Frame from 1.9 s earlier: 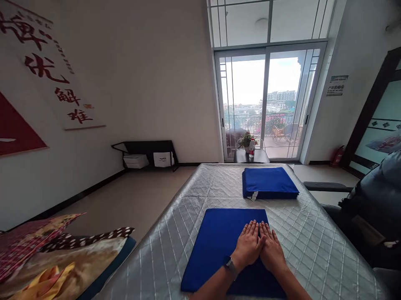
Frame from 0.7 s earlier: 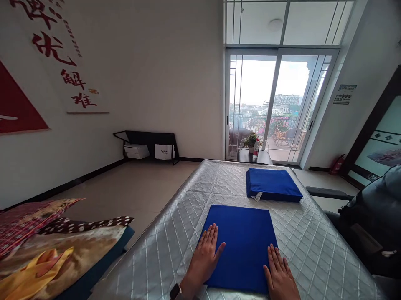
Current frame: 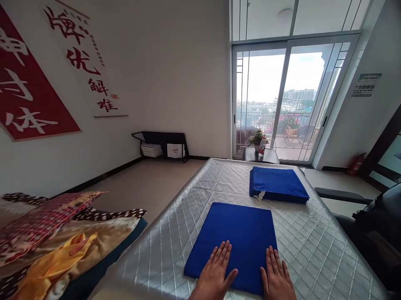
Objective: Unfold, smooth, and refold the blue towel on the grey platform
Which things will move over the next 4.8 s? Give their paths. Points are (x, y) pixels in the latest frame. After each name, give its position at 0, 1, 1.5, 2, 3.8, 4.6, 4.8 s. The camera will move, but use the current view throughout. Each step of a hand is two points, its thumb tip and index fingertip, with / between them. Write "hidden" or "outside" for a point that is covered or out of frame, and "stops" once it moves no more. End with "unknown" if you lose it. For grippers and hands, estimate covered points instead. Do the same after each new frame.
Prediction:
blue folded towel: (237, 242) (234, 243) (234, 243) (235, 243) (234, 232) (237, 236) (237, 237)
left hand: (233, 273)/(231, 247) (205, 268)/(199, 243) (203, 265)/(200, 243) (276, 265)/(274, 240) (209, 237)/(207, 221) (262, 246)/(263, 226) (278, 239)/(277, 223)
right hand: (260, 270)/(265, 252) (264, 267)/(269, 249) (257, 253)/(264, 238) (261, 262)/(260, 244) (261, 243)/(263, 233) (260, 234)/(261, 222) (261, 238)/(261, 224)

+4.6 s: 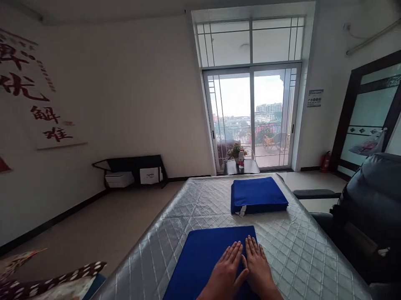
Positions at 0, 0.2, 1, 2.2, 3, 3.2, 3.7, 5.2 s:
blue folded towel: (216, 268) (217, 268) (219, 277) (214, 272) (218, 278) stops
left hand: (244, 272)/(244, 246) (260, 258)/(258, 239) (237, 262)/(233, 243) (191, 248)/(186, 235) (242, 250)/(241, 233) (253, 239)/(252, 227) (229, 242)/(226, 228) (197, 240)/(193, 230)
right hand: (242, 257)/(244, 241) (244, 261)/(243, 243) (245, 255)/(248, 241) (239, 237)/(244, 225) (244, 242)/(246, 228) (247, 245)/(245, 229) (244, 240)/(246, 227) (242, 241)/(246, 228)

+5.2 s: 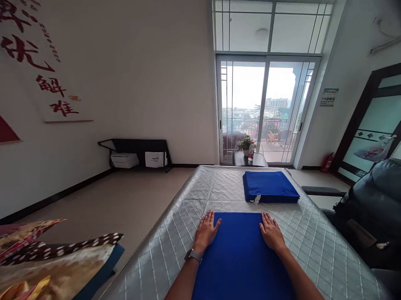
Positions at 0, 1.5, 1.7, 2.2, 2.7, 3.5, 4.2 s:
left hand: (220, 221)/(214, 212) (254, 224)/(248, 214) (243, 223)/(237, 213) (224, 221)/(218, 212) (224, 221)/(217, 212) (244, 224)/(237, 213) (241, 231)/(235, 219)

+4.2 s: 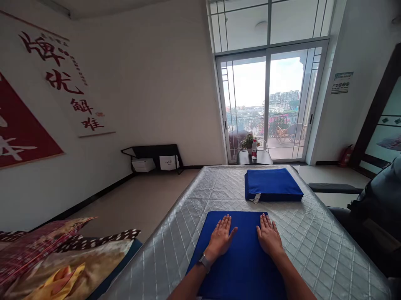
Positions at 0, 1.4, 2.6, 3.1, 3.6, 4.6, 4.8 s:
left hand: (236, 230)/(232, 218) (218, 228)/(212, 217) (220, 243)/(217, 228) (215, 243)/(210, 228) (213, 243)/(209, 228) (210, 271)/(203, 250) (206, 273)/(199, 251)
right hand: (258, 228)/(261, 217) (258, 241)/(261, 227) (260, 242)/(262, 228) (258, 242)/(261, 228) (261, 265)/(265, 247) (263, 268)/(266, 249) (263, 268)/(265, 249)

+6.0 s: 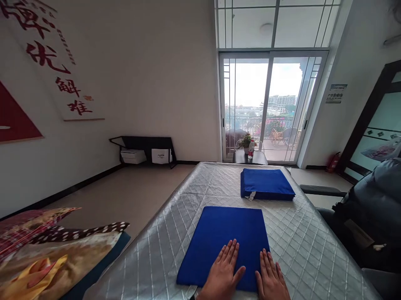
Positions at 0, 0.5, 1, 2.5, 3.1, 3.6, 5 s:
left hand: (241, 269)/(239, 245) (200, 258)/(192, 240) (199, 258)/(193, 241) (210, 228)/(206, 216) (209, 228)/(203, 217) (210, 226)/(208, 214) (216, 215)/(211, 206)
right hand: (254, 273)/(257, 255) (256, 273)/(258, 255) (254, 254)/(258, 237) (254, 236)/(257, 224) (252, 222)/(255, 212) stops

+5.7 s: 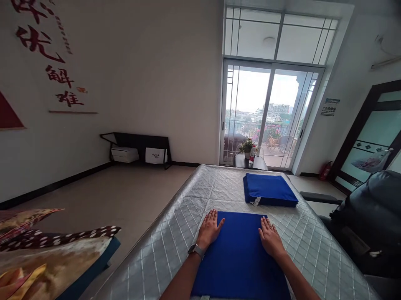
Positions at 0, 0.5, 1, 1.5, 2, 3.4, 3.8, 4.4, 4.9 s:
left hand: (224, 220)/(217, 211) (240, 224)/(233, 212) (255, 238)/(250, 224) (224, 232)/(217, 220) (223, 232)/(216, 220) (219, 246)/(212, 230) (218, 247)/(212, 230) (274, 283)/(270, 255) (217, 267)/(210, 245)

